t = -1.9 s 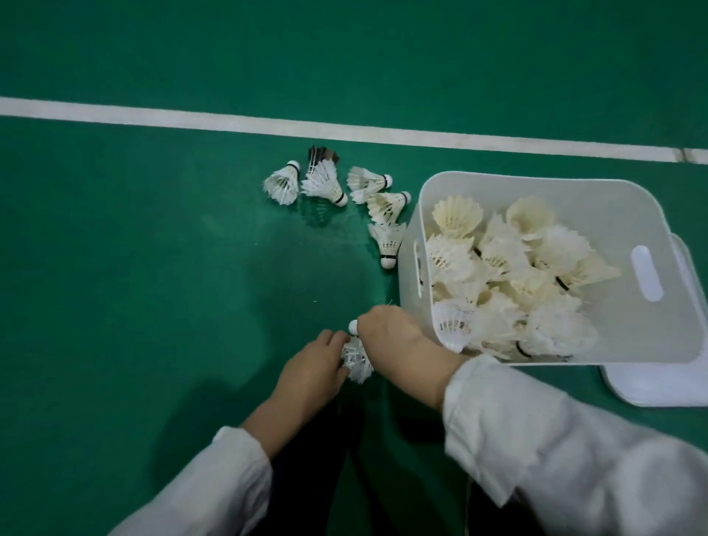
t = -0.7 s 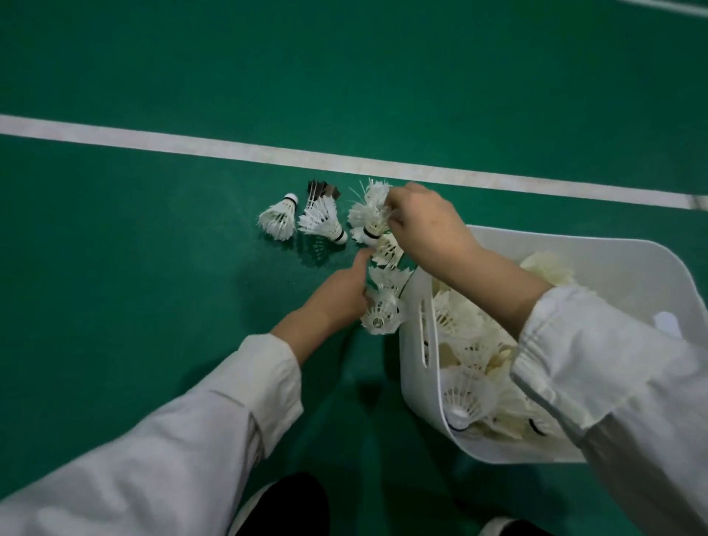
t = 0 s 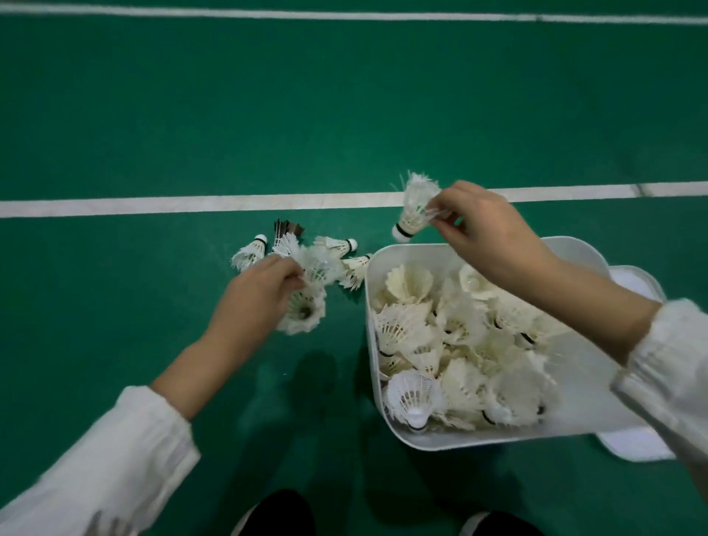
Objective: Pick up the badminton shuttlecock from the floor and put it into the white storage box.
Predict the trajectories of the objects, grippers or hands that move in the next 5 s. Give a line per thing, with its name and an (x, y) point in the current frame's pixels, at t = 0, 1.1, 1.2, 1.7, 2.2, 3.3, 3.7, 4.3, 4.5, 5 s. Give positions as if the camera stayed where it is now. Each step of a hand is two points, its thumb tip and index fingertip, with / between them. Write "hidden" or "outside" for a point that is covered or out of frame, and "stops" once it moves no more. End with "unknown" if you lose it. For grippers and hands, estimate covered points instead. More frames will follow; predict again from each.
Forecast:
white shuttlecock: (301, 309) (484, 369) (491, 369) (494, 368) (472, 356) (460, 322) hidden hidden hidden hidden
white shuttlecock: (415, 207) (566, 330) hidden hidden hidden hidden hidden hidden hidden hidden
white shuttlecock: (317, 266) (547, 322) (553, 327) (558, 324) (562, 321) hidden hidden hidden hidden hidden
white shuttlecock: (250, 253) (250, 253) (250, 253) (250, 253) (250, 253) (250, 253) (250, 253) (254, 265) (270, 252) (292, 261)
white shuttlecock: (288, 245) (288, 245) (288, 245) (288, 245) (288, 245) (288, 245) (288, 245) (286, 271) (302, 277) (320, 294)
black shuttlecock: (288, 230) (288, 230) (288, 230) (288, 230) (288, 230) (288, 230) (288, 230) (288, 230) (288, 230) (270, 275)
left hand: (302, 279)/(300, 278) (522, 341)/(521, 336) (530, 341)/(528, 337) (532, 338)/(544, 322) (499, 329)/(500, 326) (303, 302)/(302, 302) (260, 270)/(259, 271) (241, 251)/(240, 249) (261, 246)/(266, 212) (277, 244)/(282, 245)
right hand: (435, 214)/(429, 208) (593, 337)/(571, 311) (585, 339)/(564, 307) (574, 340)/(572, 338) (579, 350)/(575, 339) (510, 307)/(514, 305) (299, 264)/(297, 255) (296, 263)/(289, 254) (301, 261)/(306, 254) (320, 273)/(322, 271)

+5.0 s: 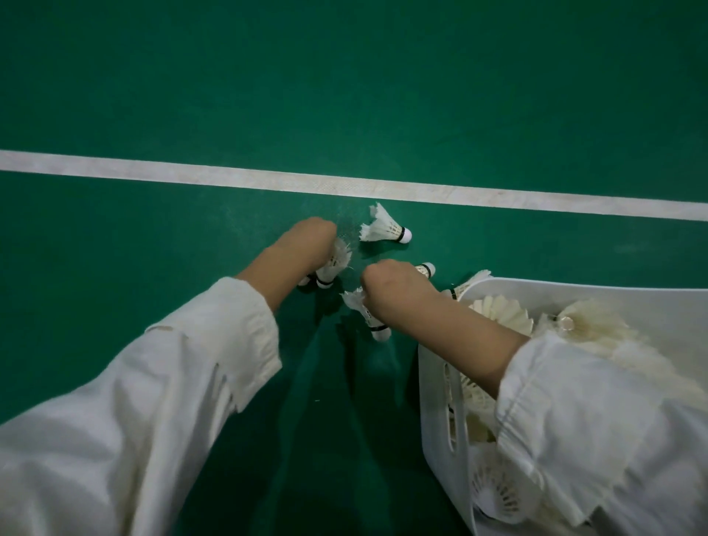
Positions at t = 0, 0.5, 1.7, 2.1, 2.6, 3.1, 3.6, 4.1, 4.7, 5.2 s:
white shuttlecock: (333, 262) (334, 366) (584, 535) outside (550, 484) (533, 448) (548, 414) (509, 364) stops
white shuttlecock: (368, 313) (433, 306) (683, 449) outside hidden hidden hidden hidden hidden hidden
black shuttlecock: (306, 277) (327, 303) (604, 451) (601, 456) (555, 316) (539, 321) stops
white shuttlecock: (423, 272) (423, 272) (423, 272) (423, 272) (423, 272) (423, 272) (423, 272) (423, 272) (423, 272) (400, 260)
left hand: (319, 241)/(324, 242) (313, 339)/(330, 327) (576, 513)/(615, 509) outside/(601, 502) (557, 472)/(567, 465) (527, 423)/(527, 426) (539, 421)/(519, 429) (383, 360)/(378, 366) (368, 259)/(367, 256) (374, 258)/(376, 254)
right hand: (373, 290)/(374, 286) (461, 322)/(464, 324) (694, 475)/(674, 449) (605, 507)/(566, 453) (566, 340)/(555, 329) (632, 466)/(588, 433) (559, 467)/(561, 448) (516, 400)/(507, 369) (403, 270)/(405, 276) (418, 257)/(415, 254)

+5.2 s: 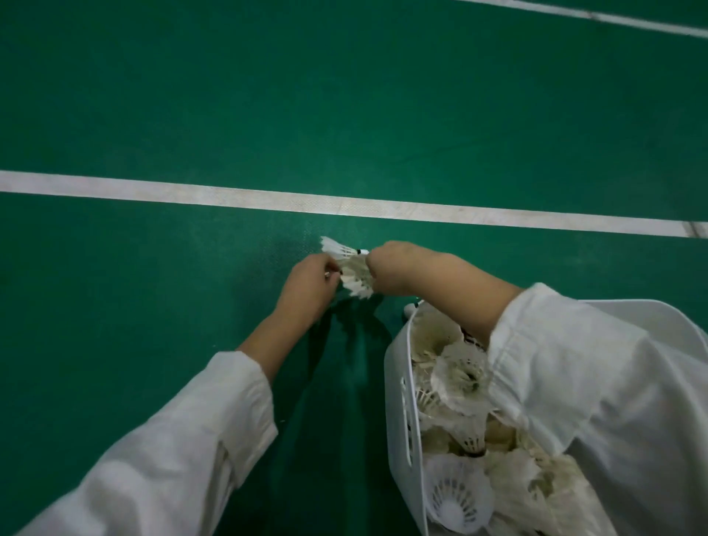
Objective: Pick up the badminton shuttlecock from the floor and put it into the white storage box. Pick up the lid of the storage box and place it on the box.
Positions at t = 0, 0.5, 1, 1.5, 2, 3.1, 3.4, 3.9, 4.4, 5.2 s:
white shuttlecock: (340, 251) (470, 339) (458, 499) outside outside outside outside outside outside hidden
white shuttlecock: (358, 276) (584, 353) (557, 433) outside outside outside outside outside outside hidden
white shuttlecock: (412, 309) (412, 309) (412, 309) (412, 309) (412, 309) (553, 361) (577, 442) (527, 431) (547, 395) (547, 395)
white storage box: (537, 420) (537, 420) (537, 420) (537, 420) (609, 490) outside outside (624, 521) (580, 442) (629, 511)
left hand: (335, 274)/(338, 270) (429, 336)/(455, 290) outside (434, 323)/(423, 293) (449, 388)/(432, 399) (626, 462)/(596, 447) (624, 514)/(610, 497) (434, 448)/(439, 424) (473, 389)/(453, 359) outside
right hand: (375, 273)/(374, 270) (593, 380)/(585, 362) (557, 466)/(548, 457) (570, 357)/(557, 367) (460, 353)/(491, 390) (636, 449)/(648, 371) (631, 513)/(609, 476) (571, 477)/(545, 456) outside/(673, 437) outside

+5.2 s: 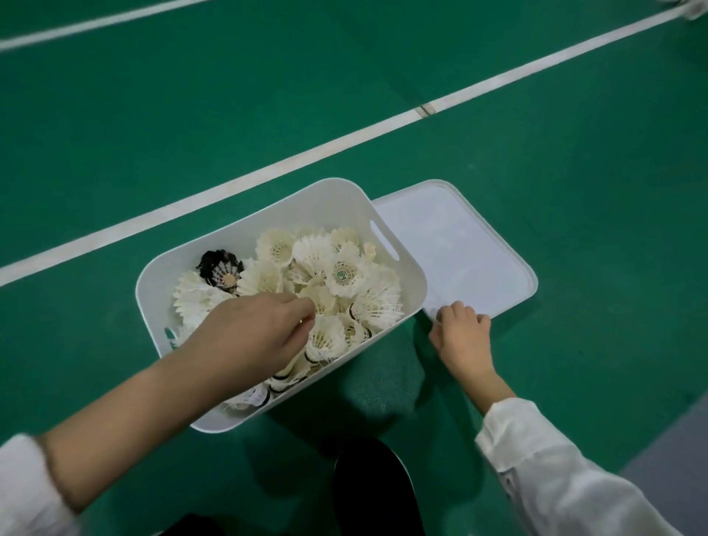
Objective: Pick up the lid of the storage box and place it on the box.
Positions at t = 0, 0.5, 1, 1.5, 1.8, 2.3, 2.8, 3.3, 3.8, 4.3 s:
white box lid: (457, 252) (346, 136) (215, 207) (291, 278) (313, 285) (303, 293) (304, 295) (306, 296) (316, 297) (318, 302)
left hand: (317, 313)/(313, 319) (250, 246)/(212, 185) outside (140, 307)/(140, 318) (177, 305)/(150, 279) (163, 331)/(161, 300) (148, 321)/(161, 310) (162, 317)/(151, 296) (152, 259)/(167, 265) (248, 231)/(244, 202)
right hand: (446, 334)/(448, 326) (386, 225)/(364, 208) (289, 136)/(299, 85) (363, 219)/(388, 223) (390, 237)/(420, 239) (375, 232)/(402, 239) (373, 223)/(402, 229) (370, 225)/(398, 227) (282, 214)/(291, 185) (309, 239)/(320, 202)

